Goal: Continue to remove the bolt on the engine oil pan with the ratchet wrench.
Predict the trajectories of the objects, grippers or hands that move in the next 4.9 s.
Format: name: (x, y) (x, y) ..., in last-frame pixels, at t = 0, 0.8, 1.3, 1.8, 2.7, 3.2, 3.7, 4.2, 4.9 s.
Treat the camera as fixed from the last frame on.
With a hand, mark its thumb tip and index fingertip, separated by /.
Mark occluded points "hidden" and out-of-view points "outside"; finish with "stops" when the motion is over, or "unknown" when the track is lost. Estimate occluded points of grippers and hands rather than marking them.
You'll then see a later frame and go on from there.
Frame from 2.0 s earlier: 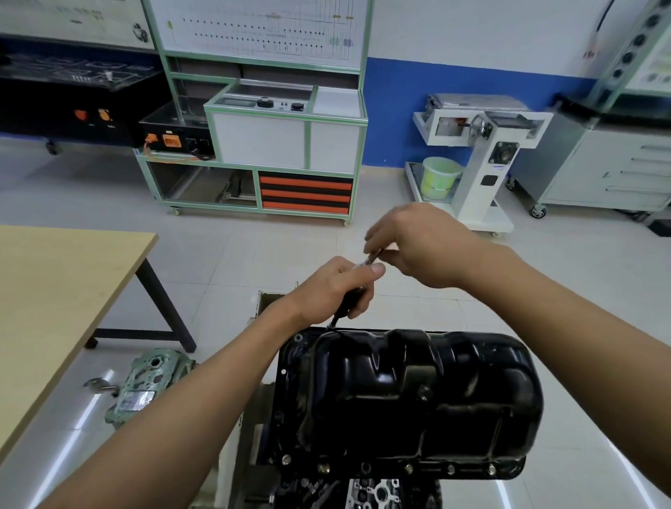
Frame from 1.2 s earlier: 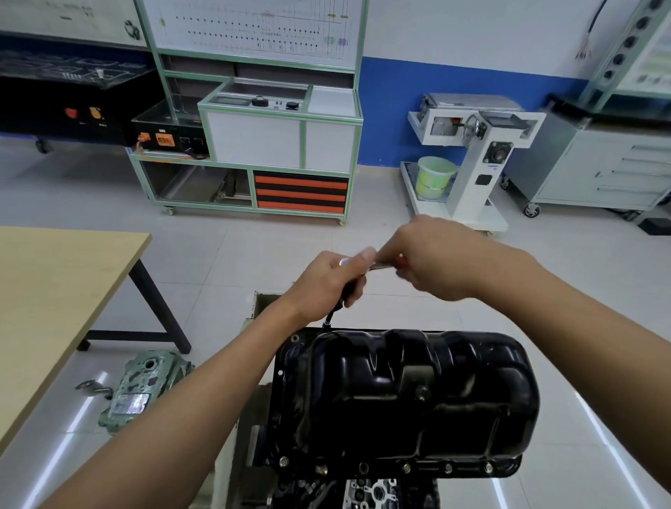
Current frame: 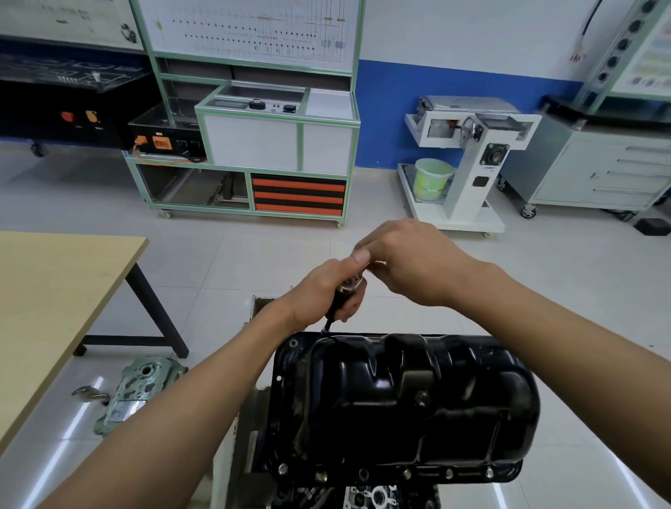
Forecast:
ratchet wrench with red handle and black socket extension: (350, 281) (346, 267) (354, 273) (341, 266) (348, 280) (350, 284) (359, 297) (344, 286) (341, 272)
left hand: (368, 250)/(347, 308) (370, 267)/(348, 303) (360, 238)/(360, 286) (348, 239)/(336, 295) (377, 291)/(344, 319) (361, 252)/(355, 296) (382, 270)/(361, 321) (358, 249)/(355, 293) (346, 237)/(351, 291)
right hand: (372, 261)/(356, 268) (379, 251)/(366, 250) (358, 339)/(394, 331) (384, 252)/(377, 254) (381, 254)/(364, 258) (352, 354)/(390, 367) (389, 251)/(364, 256) (340, 345)/(401, 343) (376, 299)/(398, 294)

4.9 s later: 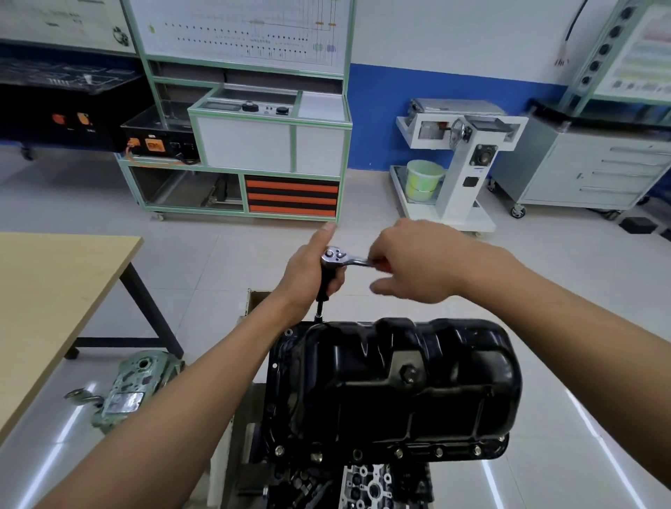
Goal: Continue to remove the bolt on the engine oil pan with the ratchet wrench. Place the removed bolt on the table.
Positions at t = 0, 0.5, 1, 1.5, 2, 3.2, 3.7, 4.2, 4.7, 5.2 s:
ratchet wrench with red handle and black socket extension: (333, 257) (343, 287) (342, 262) (346, 283) (334, 263) (338, 265) (345, 261) (350, 259) (395, 234) (395, 228)
small metal bolt: (318, 321) hidden hidden hidden hidden (311, 321) (310, 318) (318, 323) (316, 325) (316, 308)
left hand: (337, 224)/(343, 275) (365, 269)/(349, 306) (346, 221)/(344, 276) (360, 248)/(346, 308) (337, 222)/(343, 275) (339, 224)/(342, 282) (292, 312)/(309, 310) (312, 328)/(324, 322) (315, 326)/(322, 326) (313, 317)/(317, 313)
right hand: (366, 282)/(387, 277) (394, 263)/(382, 272) (351, 310)/(394, 309) (376, 240)/(350, 250) (327, 333)/(379, 339) (376, 320)/(349, 299) (333, 284)/(326, 253) (338, 281)/(330, 266) (375, 258)/(371, 244) (375, 251)/(373, 239)

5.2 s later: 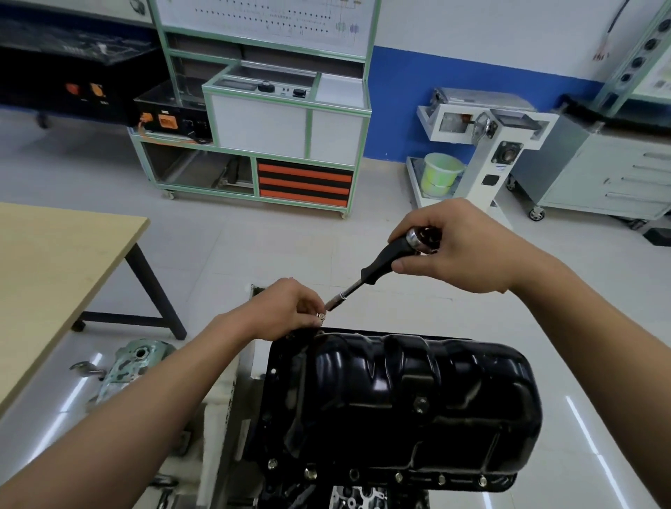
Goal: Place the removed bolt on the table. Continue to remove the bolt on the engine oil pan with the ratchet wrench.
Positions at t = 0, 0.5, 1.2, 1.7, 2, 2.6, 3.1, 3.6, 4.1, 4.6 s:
ratchet wrench with red handle and black socket extension: (416, 240) (112, 251) outside (5, 269) (239, 210) (390, 271) (384, 286) (376, 286) (393, 300) (399, 283)
small metal bolt: (321, 316) (23, 354) outside outside hidden hidden hidden hidden hidden hidden
left hand: (318, 322)/(322, 318) (56, 349)/(60, 343) outside outside (224, 253)/(247, 228) (373, 297)/(381, 292) (379, 309)/(382, 305) (370, 315)/(375, 298) (398, 328)/(403, 317) (406, 293)/(409, 295)
right hand: (391, 264)/(389, 250) (82, 279)/(81, 269) outside outside (191, 238)/(196, 232) (380, 285)/(385, 279) (376, 300)/(381, 295) (398, 349)/(385, 321) (410, 275)/(384, 263) (440, 356)/(440, 334)

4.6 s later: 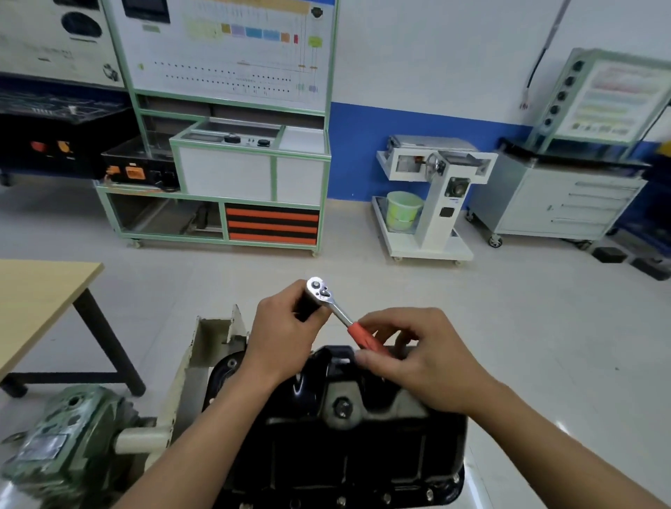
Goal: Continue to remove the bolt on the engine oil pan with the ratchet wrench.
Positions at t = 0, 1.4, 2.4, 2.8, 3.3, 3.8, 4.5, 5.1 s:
ratchet wrench with red handle and black socket extension: (319, 291) (322, 298) (316, 301) (329, 289) (331, 297) (320, 296) stops
left hand: (332, 303)/(332, 303) (331, 314)/(336, 308) (327, 314)/(330, 311) (329, 321)/(334, 301) (330, 318)/(327, 301) (329, 322)/(328, 307) (322, 323)/(326, 307) (328, 321)/(327, 306)
right hand: (356, 356)/(354, 334) (382, 343)/(393, 315) (330, 352)/(359, 340) (349, 272)/(315, 265) (325, 316)/(372, 321) (337, 284)/(311, 285) (309, 322)/(357, 325) (339, 284)/(330, 286)

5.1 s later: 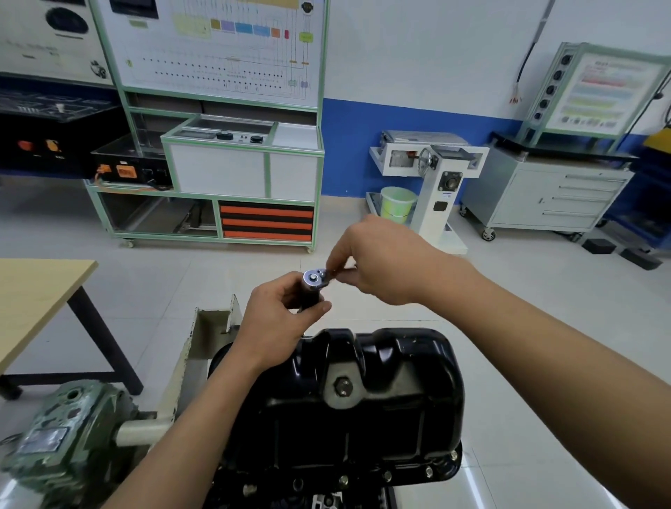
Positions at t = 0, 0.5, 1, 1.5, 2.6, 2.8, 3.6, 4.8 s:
left hand: (326, 305)/(324, 290) (324, 301)/(325, 283) (315, 293)/(311, 284) (321, 301)/(324, 286) (328, 306)/(335, 292) (327, 308)/(332, 287) (316, 299)/(320, 280) (321, 303)/(316, 290)
right hand: (336, 267)/(327, 270) (354, 265)/(342, 252) (337, 346)/(359, 334) (364, 256)/(333, 234) (378, 327)/(383, 320) (376, 253)/(355, 253) (308, 329)/(348, 335) (310, 350)/(347, 350)

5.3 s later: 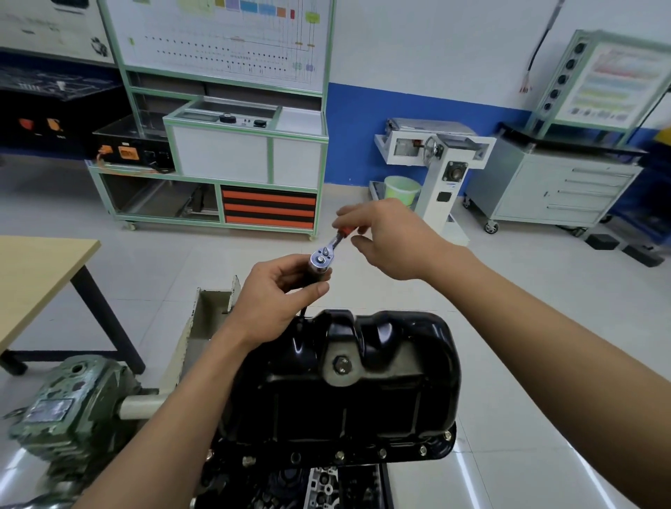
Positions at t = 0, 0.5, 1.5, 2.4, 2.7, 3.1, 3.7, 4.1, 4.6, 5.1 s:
ratchet wrench with red handle and black socket extension: (322, 259) (319, 269) (323, 261) (327, 254) (326, 260) (314, 266) (326, 269) (324, 273) (332, 272) (318, 260)
left hand: (323, 288)/(327, 263) (320, 294)/(318, 276) (326, 287)/(319, 264) (321, 284)/(328, 259) (327, 285)/(320, 264) (327, 287)/(321, 268) (332, 292)/(338, 268) (331, 291)/(332, 269) (331, 294)/(336, 267) (325, 285)/(323, 266)
right hand: (358, 236)/(335, 226) (299, 318)/(351, 327) (349, 277)/(365, 284) (359, 241)/(338, 228) (349, 275)/(366, 284) (333, 291)/(352, 295) (355, 253)/(322, 241) (318, 302)/(369, 313) (359, 257)/(339, 256) (353, 258)/(336, 239)

